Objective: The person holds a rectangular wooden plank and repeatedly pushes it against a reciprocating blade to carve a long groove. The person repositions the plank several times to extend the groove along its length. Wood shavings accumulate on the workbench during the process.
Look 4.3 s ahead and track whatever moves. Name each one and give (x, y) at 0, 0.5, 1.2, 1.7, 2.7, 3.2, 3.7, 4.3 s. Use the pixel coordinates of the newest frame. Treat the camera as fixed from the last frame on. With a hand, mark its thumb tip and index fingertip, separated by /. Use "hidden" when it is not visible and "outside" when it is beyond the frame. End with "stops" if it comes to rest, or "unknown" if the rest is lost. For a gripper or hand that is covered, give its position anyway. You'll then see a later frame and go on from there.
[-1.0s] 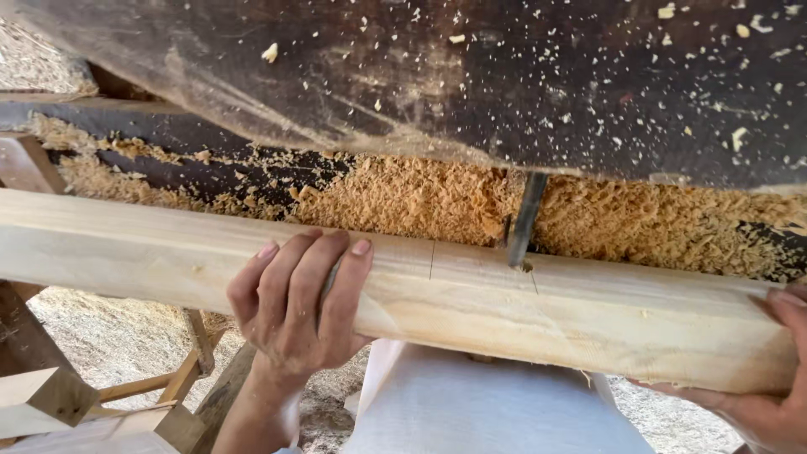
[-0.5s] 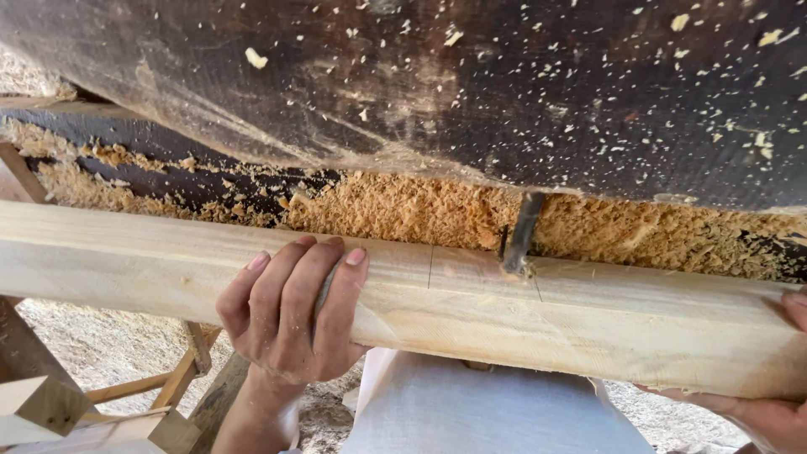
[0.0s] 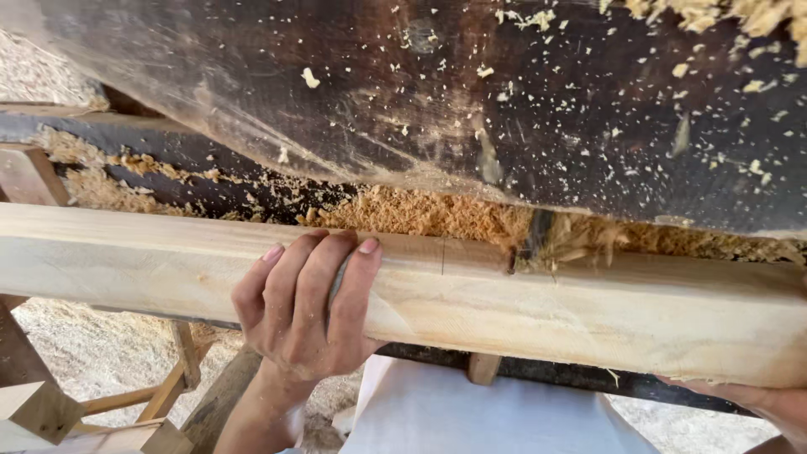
long pale wooden plank: (403, 290) (413, 308) (423, 309) (421, 282) (436, 306) (433, 281) (442, 312) (453, 308)
left hand: (378, 268)/(364, 242) (387, 287)/(381, 264) (382, 280)/(381, 265) (420, 305)/(377, 252) (392, 279)/(397, 263) (435, 302)/(392, 251) (404, 287)/(408, 272) (409, 274)/(412, 264)
right hand: (662, 370)/(758, 309) (663, 380)/(764, 319) (666, 372)/(760, 307) (665, 369)/(763, 308) (670, 386)/(760, 322) (666, 371)/(762, 306) (666, 394)/(757, 332) (666, 387)/(753, 318)

